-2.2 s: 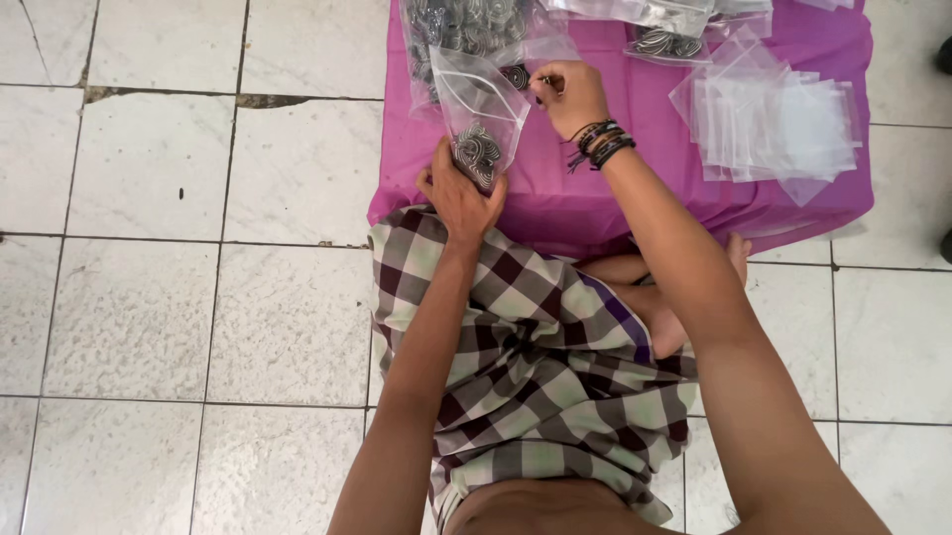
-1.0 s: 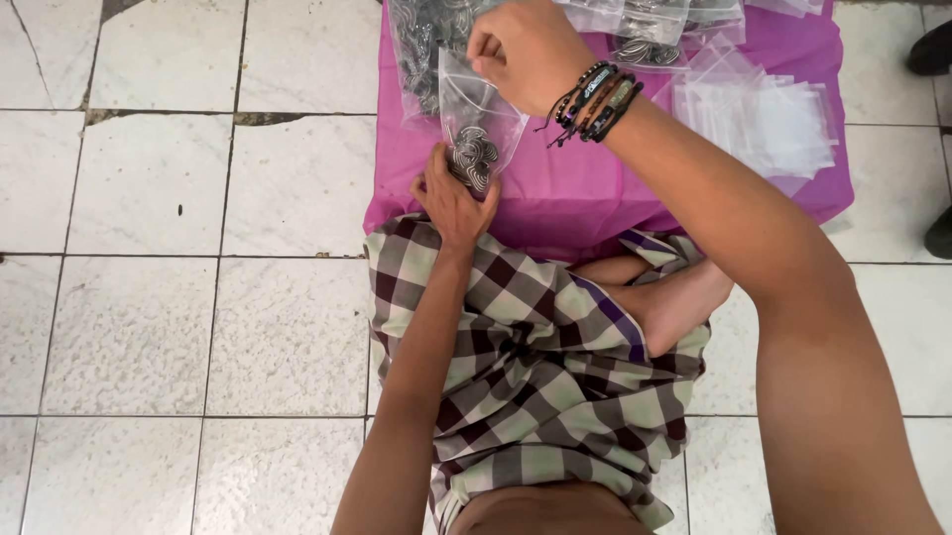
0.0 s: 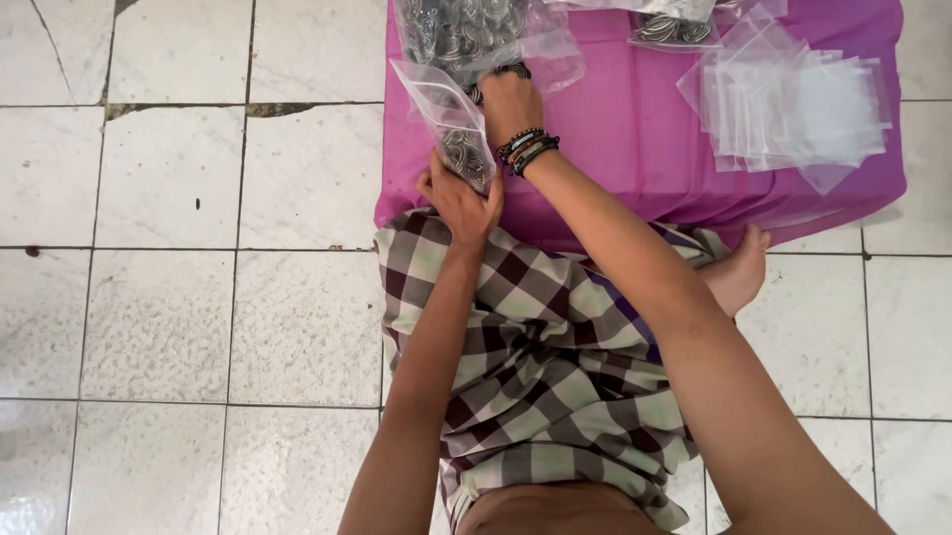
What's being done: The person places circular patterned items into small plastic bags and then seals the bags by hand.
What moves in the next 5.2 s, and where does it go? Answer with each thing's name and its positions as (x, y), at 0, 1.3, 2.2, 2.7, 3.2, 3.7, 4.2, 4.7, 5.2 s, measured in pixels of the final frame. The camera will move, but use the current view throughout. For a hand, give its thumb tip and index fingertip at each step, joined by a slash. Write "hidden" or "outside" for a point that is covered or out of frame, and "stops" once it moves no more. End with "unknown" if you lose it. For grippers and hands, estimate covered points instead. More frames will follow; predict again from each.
small clear zip bag of patterned discs: (452, 129) (453, 124) (544, 107) (526, 107) (513, 122) (449, 129) (459, 121) stops
black-and-white patterned disc: hidden (486, 87) (613, 11) (573, 10) hidden hidden hidden hidden hidden
left hand: (497, 169)/(436, 152) (498, 164)/(437, 145) (547, 168)/(500, 127) (534, 166)/(482, 131) (522, 175)/(473, 139) (487, 169)/(430, 150) (499, 168)/(438, 144) stops
right hand: (485, 90)/(490, 107) (495, 107)/(494, 108) (570, 32)/(575, 38) (540, 60)/(543, 35) (525, 53)/(531, 29) (541, 95)/(535, 101) (535, 98)/(524, 89) (534, 94)/(526, 85) (542, 91)/(540, 82)

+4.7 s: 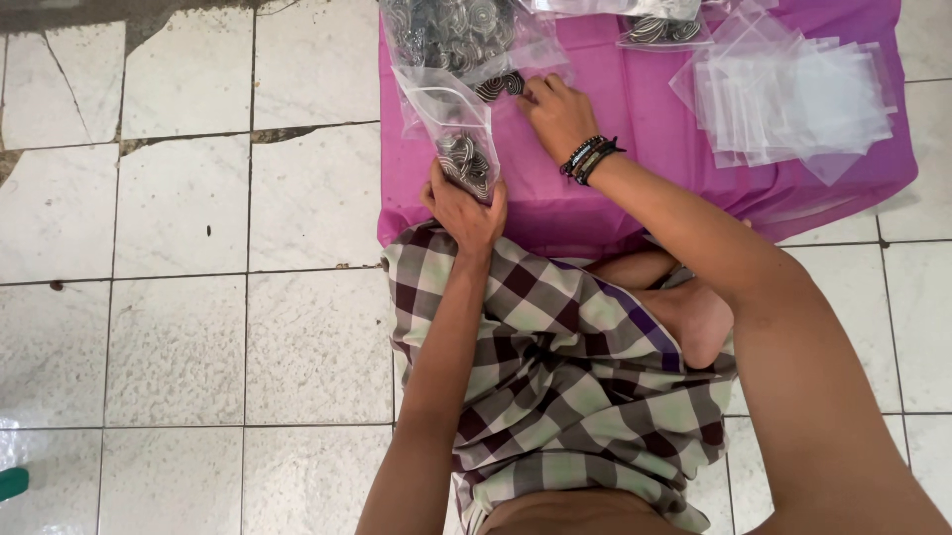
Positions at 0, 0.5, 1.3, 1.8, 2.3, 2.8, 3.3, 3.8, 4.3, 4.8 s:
right hand: (529, 103)/(521, 95) (538, 99)/(535, 91) (551, 117)/(526, 107) (553, 108)/(523, 100) (555, 111)/(543, 92) (510, 112)/(521, 113) (501, 122)/(508, 107) (478, 58)/(484, 54) (461, 93)/(465, 81) (464, 36)/(488, 66)

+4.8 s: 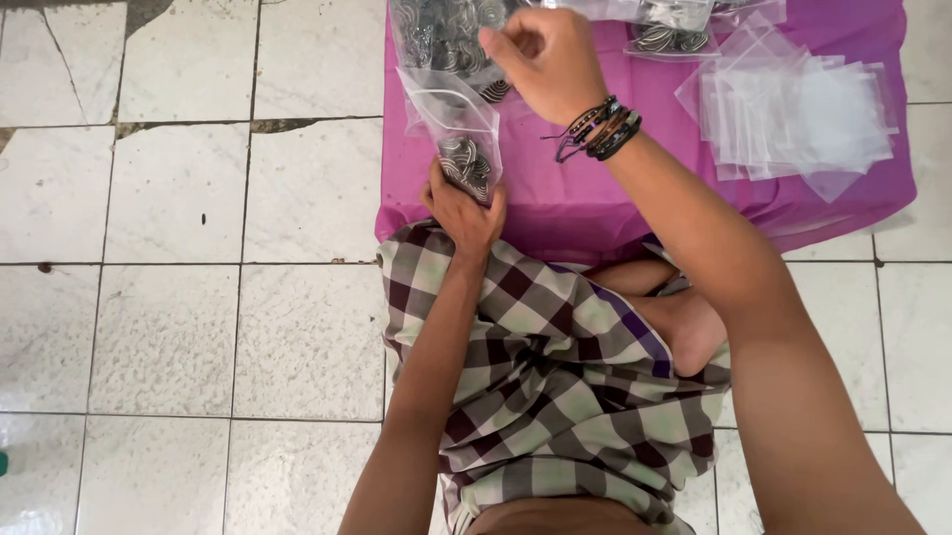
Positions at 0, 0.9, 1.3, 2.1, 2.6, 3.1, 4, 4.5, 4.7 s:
small clear zip bag of patterned discs: (458, 137) (480, 132) (485, 134) (467, 136) (470, 140) (475, 141) (481, 138) (478, 134) (453, 138)
black-and-white patterned disc: (495, 91) (542, 85) (535, 59) hidden hidden hidden hidden hidden hidden
black-and-white patterned disc: hidden hidden hidden hidden hidden hidden (488, 52) (484, 132) hidden
right hand: (476, 34)/(498, 66) (526, 96)/(536, 66) (512, 67)/(523, 25) (527, 49)/(522, 60) (489, 122)/(493, 101) (502, 112)/(511, 115) (501, 74)/(486, 37) (493, 82)/(486, 72) (505, 46)/(504, 57)

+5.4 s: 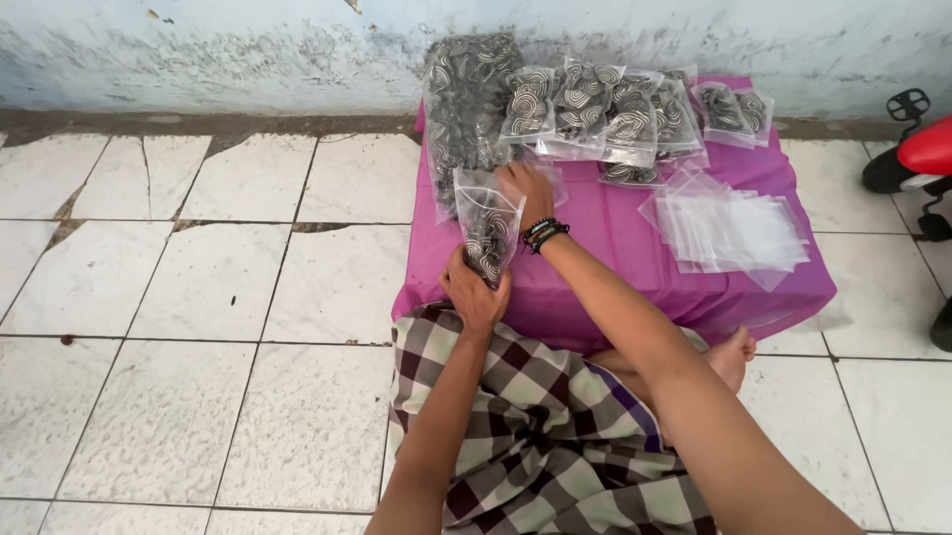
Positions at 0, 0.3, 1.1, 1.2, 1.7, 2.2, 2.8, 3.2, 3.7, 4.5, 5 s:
small clear zip bag of patterned discs: (486, 229) (487, 230) (466, 238) (467, 238) (469, 235) (470, 234) (473, 234) (473, 226) (459, 228) stops
black-and-white patterned disc: hidden hidden hidden hidden hidden hidden (530, 205) (491, 164) hidden hidden hidden
left hand: (506, 270)/(464, 247) (508, 271)/(464, 248) (501, 273)/(455, 257) (502, 273)/(455, 257) (501, 270)/(456, 254) (499, 272)/(455, 252) (501, 271)/(456, 252) (498, 264)/(453, 245) (494, 264)/(444, 250) stops
right hand: (493, 188)/(501, 183) (491, 185)/(510, 183) (524, 204)/(526, 209) (533, 201)/(532, 207) (537, 205)/(536, 204) (528, 194)/(523, 187) (539, 202)/(537, 204) (500, 153)/(488, 158) (492, 149)/(495, 164) (499, 213)/(499, 209) (493, 212)/(491, 210)

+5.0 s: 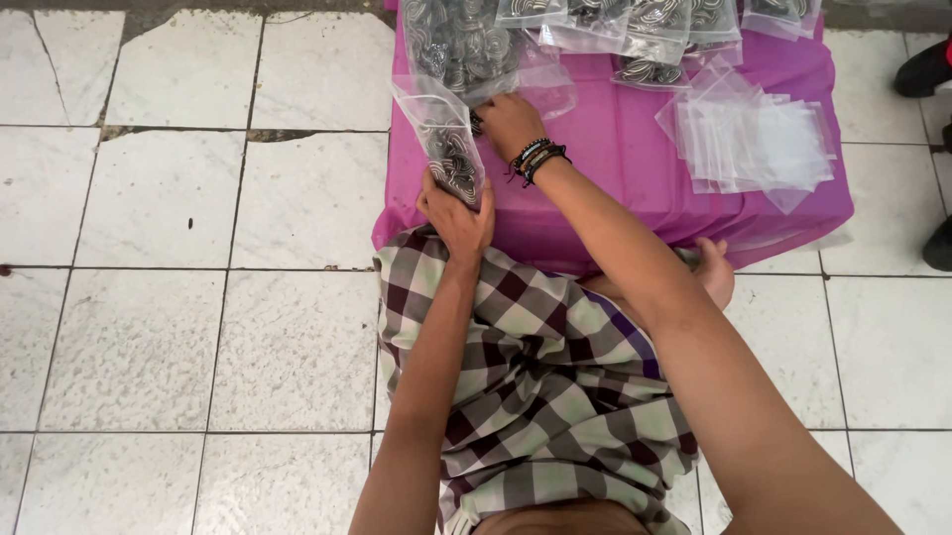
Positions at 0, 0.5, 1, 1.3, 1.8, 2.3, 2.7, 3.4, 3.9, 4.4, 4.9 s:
small clear zip bag of patterned discs: (448, 144) (448, 142) (447, 136) (469, 139) (490, 148) (504, 151) (512, 154) (535, 203) (515, 225) (551, 298) (539, 269)
black-and-white patterned disc: (476, 120) (492, 119) (514, 117) (539, 94) hidden hidden hidden hidden hidden hidden hidden
left hand: (487, 182)/(427, 167) (487, 187)/(429, 167) (478, 189)/(425, 165) (488, 191)/(441, 162) (497, 198)/(455, 165) (504, 203)/(462, 167) (511, 211)/(472, 169) (543, 236)/(494, 182) (519, 242)/(460, 201) (523, 312)/(490, 263) (559, 300)/(481, 247)
right hand: (484, 122)/(481, 119) (491, 115)/(497, 114) (506, 112)/(503, 107) (515, 71)/(508, 65) (513, 102)/(504, 110) (522, 118)/(514, 98) (536, 99)/(525, 101) (527, 188)/(524, 107) (526, 215)/(553, 139) (579, 338)/(606, 197) (540, 296)/(555, 161)

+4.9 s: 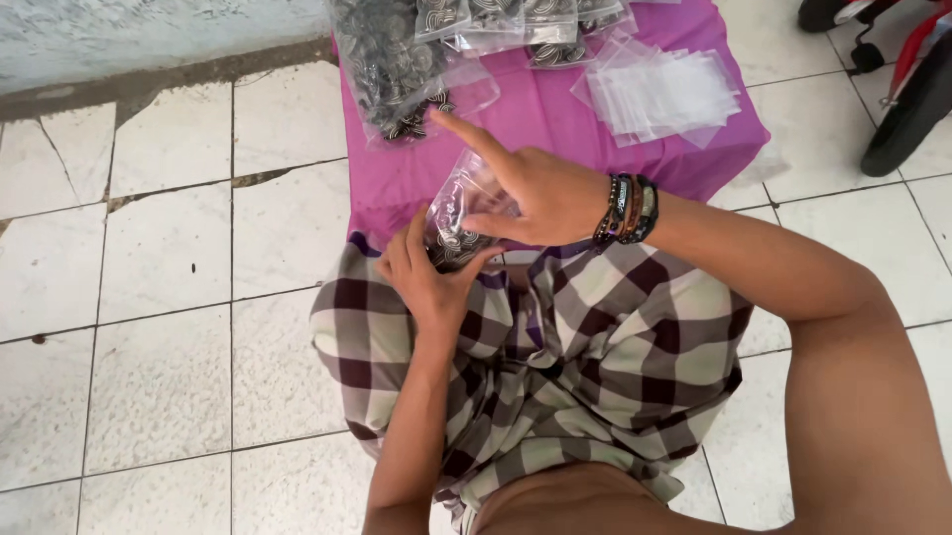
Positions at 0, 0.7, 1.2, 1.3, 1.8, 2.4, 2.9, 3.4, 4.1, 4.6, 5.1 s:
small clear zip bag of patterned discs: (466, 215) (398, 181) (420, 156) (418, 160) (426, 154) (394, 161) (383, 164) (381, 163) (388, 161) (391, 158) (395, 157)
black-and-white patterned disc: (442, 103) (441, 105) (447, 103) (451, 107) (442, 65) hidden hidden hidden hidden hidden hidden
left hand: (501, 249)/(422, 214) (430, 188)/(372, 180) (443, 175)/(386, 165) (439, 178)/(389, 169) (442, 172)/(388, 165) (415, 177)/(362, 175) (404, 180)/(359, 186) (402, 179)/(356, 184) (408, 176)/(365, 179) stops
right hand: (462, 230)/(440, 115) (472, 122)/(437, 110) (452, 122)/(446, 116) (452, 114)/(450, 112) (439, 79)/(441, 71) (444, 87)/(443, 97) (431, 151)/(409, 140) (426, 117)/(426, 118) (442, 131)/(422, 125) (439, 140)/(427, 126) (450, 122)/(448, 125)

